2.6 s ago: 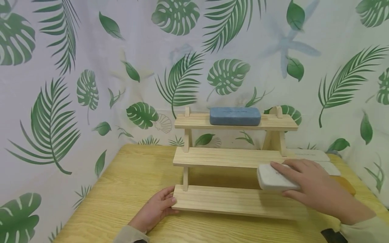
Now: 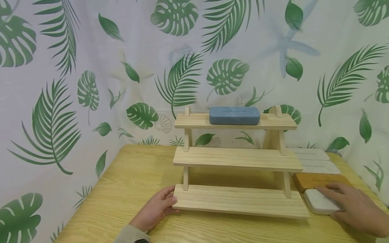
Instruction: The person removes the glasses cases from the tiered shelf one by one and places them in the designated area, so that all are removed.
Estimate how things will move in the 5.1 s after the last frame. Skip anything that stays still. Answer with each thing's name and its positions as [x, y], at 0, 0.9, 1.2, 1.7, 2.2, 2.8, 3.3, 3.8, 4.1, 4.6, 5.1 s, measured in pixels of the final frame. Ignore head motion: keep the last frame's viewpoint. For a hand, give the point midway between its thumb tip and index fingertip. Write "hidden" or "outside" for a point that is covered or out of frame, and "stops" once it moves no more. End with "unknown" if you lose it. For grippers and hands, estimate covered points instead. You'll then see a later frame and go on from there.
right hand: [318, 195] [313, 194] [310, 186] [298, 172] [283, 159] [258, 142] [242, 128] [231, 118] [225, 116] stops

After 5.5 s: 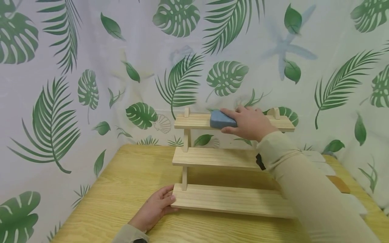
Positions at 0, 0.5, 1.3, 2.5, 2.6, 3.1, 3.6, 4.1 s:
blue glasses case: [234, 120] [236, 123] [254, 136] [291, 174] [294, 177] [310, 194] [338, 211] [342, 225]
right hand: [224, 121] [227, 124] [246, 136] [278, 170] [281, 173] [293, 186] [317, 202] [324, 217]

